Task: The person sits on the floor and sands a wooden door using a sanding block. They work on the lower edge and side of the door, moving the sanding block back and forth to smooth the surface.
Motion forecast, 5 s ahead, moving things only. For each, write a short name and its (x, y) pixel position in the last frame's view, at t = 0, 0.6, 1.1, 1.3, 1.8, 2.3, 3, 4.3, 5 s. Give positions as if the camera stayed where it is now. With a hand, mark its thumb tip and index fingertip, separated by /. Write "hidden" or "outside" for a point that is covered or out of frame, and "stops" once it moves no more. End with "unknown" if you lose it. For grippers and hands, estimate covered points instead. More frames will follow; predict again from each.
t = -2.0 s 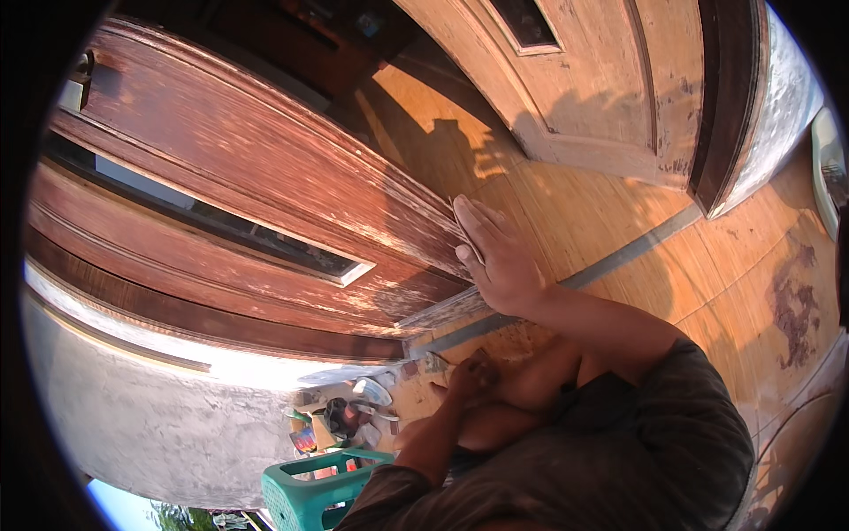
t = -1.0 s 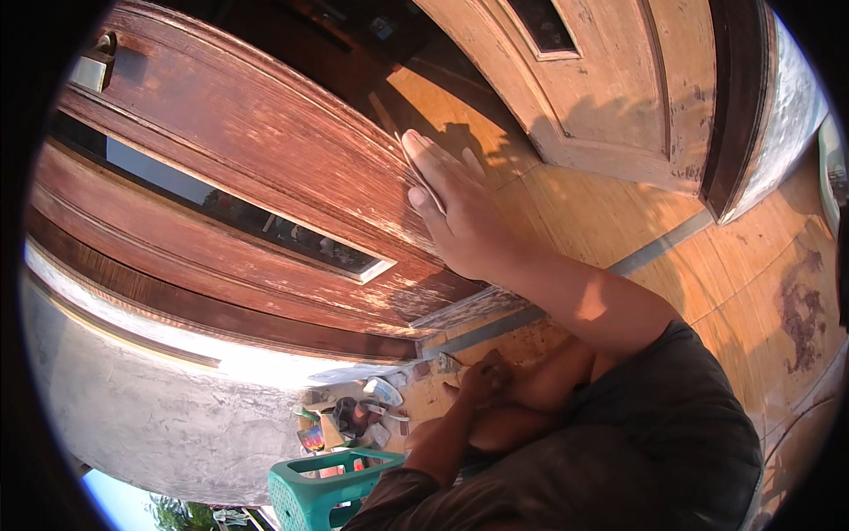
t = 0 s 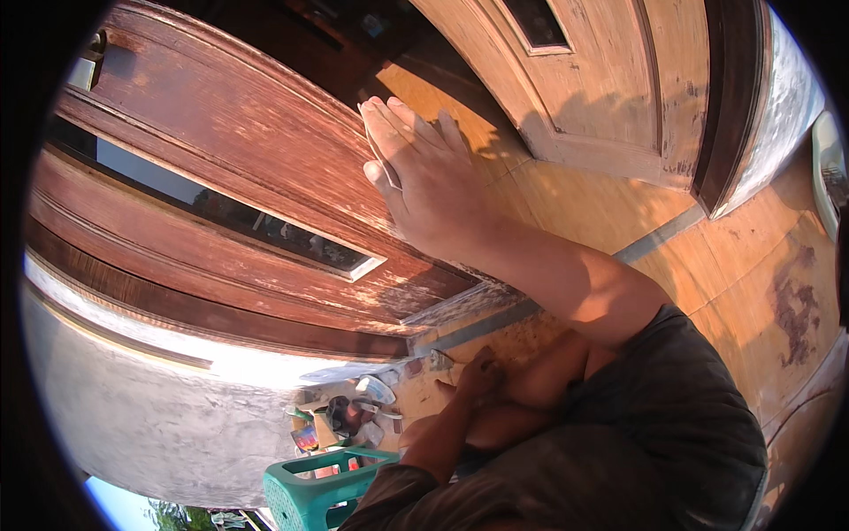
folded reddish sandpaper block: (379, 147) (342, 135) (481, 234) (505, 252) (524, 263) (513, 258) (525, 261) (499, 265) (506, 261)
left hand: (495, 366)/(492, 359) (493, 370)/(489, 363) (498, 369)/(495, 361) (490, 372)/(487, 365) (495, 366)/(491, 361) (495, 369)/(493, 362) (494, 369)/(491, 363) (494, 341)/(490, 339) (441, 255)/(443, 235)
right hand: (384, 174)/(380, 117) (348, 160)/(354, 102) (476, 245)/(483, 210) (499, 247)/(507, 216) (515, 265)/(522, 239) (521, 266)/(531, 233) (528, 273)/(531, 253) (509, 279)/(521, 249) (512, 273)/(515, 252)

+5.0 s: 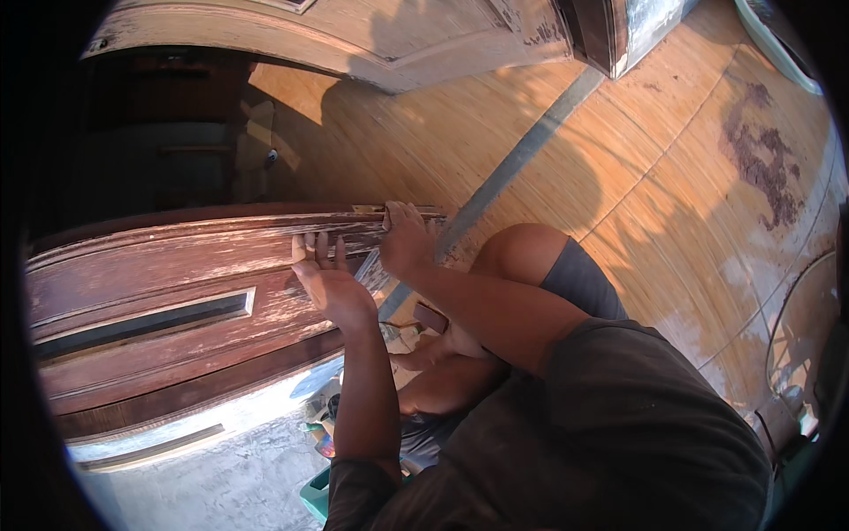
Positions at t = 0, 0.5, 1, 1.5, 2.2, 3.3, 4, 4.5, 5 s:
folded reddish sandpaper block: (387, 219) (341, 226) (381, 216) (330, 225) (329, 223) (313, 231) (345, 225) (183, 219) (97, 240)
left hand: (290, 264)/(297, 236) (276, 289)/(302, 232) (262, 294)/(302, 232) (266, 291)/(310, 229) (268, 288)/(312, 226) (268, 287)/(313, 225) (274, 282)/(313, 226) (282, 280)/(313, 226) (284, 286)/(324, 224)
right hand: (397, 228)/(395, 205) (358, 243)/(340, 201) (366, 234)/(365, 194) (357, 239)/(346, 195) (357, 240)/(338, 195) (335, 241)/(316, 197) (343, 235)/(330, 192) (202, 233)/(169, 191) (112, 241)/(78, 221)

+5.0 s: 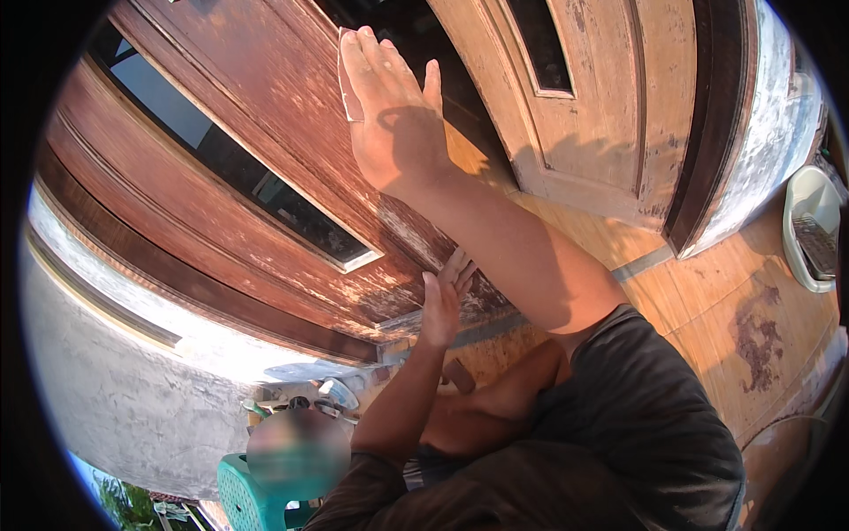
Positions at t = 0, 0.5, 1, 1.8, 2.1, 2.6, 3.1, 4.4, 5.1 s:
folded reddish sandpaper block: (349, 80) (520, 232) (492, 173) (477, 189) (449, 119) (437, 91) (434, 91) (437, 107) (428, 103)
left hand: (422, 270)/(463, 249) (437, 283)/(466, 266) (450, 260)/(444, 231) (472, 246)/(444, 214) (469, 244)/(444, 211) (455, 250)/(444, 211) (457, 253)/(444, 214) (460, 257)/(446, 216) (468, 260)/(450, 218)
right hand: (358, 99)/(357, 46) (510, 249)/(515, 214) (486, 192)/(494, 153) (470, 193)/(464, 181) (440, 142)/(440, 133) (433, 121)/(442, 118) (430, 115)/(441, 110) (418, 106)/(428, 94) (413, 104)/(430, 103)

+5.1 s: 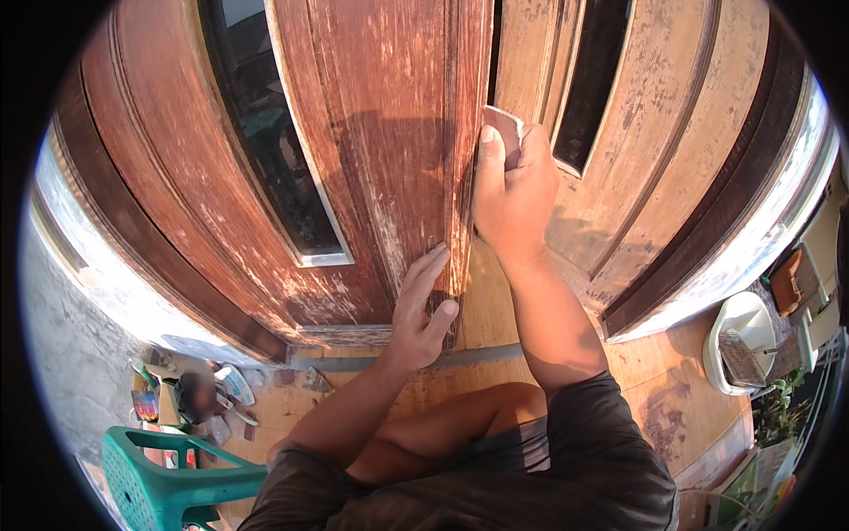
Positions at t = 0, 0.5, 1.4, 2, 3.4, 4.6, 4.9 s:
folded reddish sandpaper block: (503, 134) (501, 125) (494, 148) (476, 263) (493, 322) (458, 156) (452, 224)
left hand: (458, 301)/(446, 251) (457, 302)/(446, 252) (444, 304)/(441, 267) (425, 299)/(437, 265) (426, 301)/(439, 267) (410, 385)/(413, 378) (411, 390)/(412, 385)
right hand: (490, 127)/(503, 134) (489, 112)/(500, 118) (484, 147)/(496, 152) (467, 264)/(473, 264) (485, 325)/(486, 323) (496, 174)/(454, 165) (484, 211)/(450, 203)

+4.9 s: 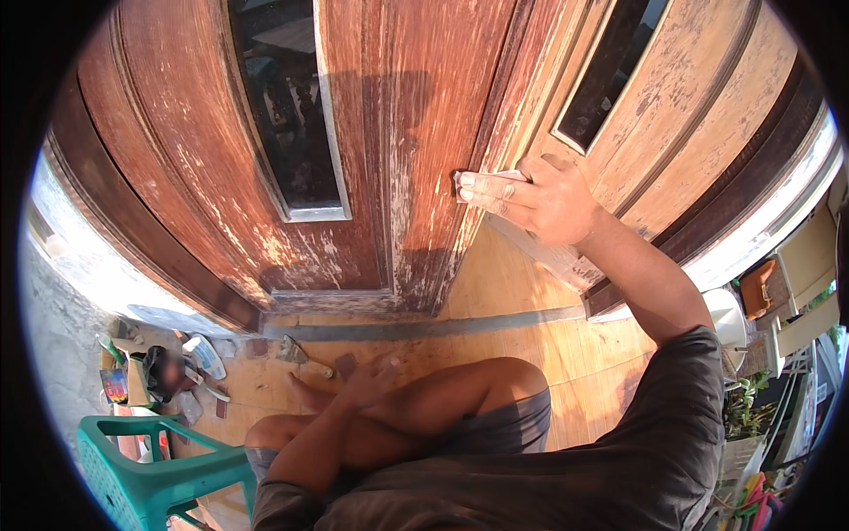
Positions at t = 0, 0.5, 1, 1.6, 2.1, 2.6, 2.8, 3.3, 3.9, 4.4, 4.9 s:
folded reddish sandpaper block: (472, 183) (494, 98) (464, 190) (490, 77) (474, 178) (512, 74) (485, 138) (469, 195) (455, 218) (479, 192) (464, 261)
right hand: (507, 173)/(473, 160) (519, 161)/(489, 136) (501, 180)/(467, 165) (518, 136)/(492, 110) (513, 169)/(482, 150) (539, 134)/(497, 116) (536, 143)/(493, 129) (518, 193)/(485, 178) (494, 222)/(460, 215) (492, 235)/(465, 228) (482, 259)/(457, 259)

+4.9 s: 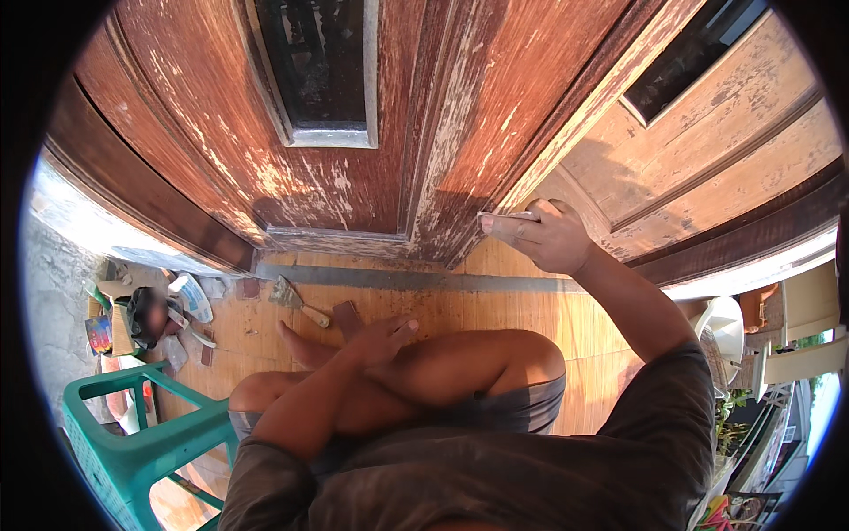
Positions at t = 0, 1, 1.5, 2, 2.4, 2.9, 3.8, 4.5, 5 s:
folded reddish sandpaper block: (504, 218) (507, 232) (561, 178) (492, 237) (511, 227) (491, 243) (477, 248) (500, 234) (483, 248)
left hand: (413, 324)/(407, 318) (423, 327)/(420, 329) (427, 329)/(425, 327) (425, 329)/(419, 332) (408, 307)/(403, 289) (322, 210)/(369, 217) (308, 218)/(361, 227) stops
right hand: (524, 219)/(497, 214) (509, 234)/(511, 225) (526, 193)/(536, 194) (479, 225)/(506, 224) (491, 226)/(516, 233) (490, 231)/(510, 239) (468, 242)/(495, 244) (480, 239)/(507, 244) (485, 237)/(499, 241)

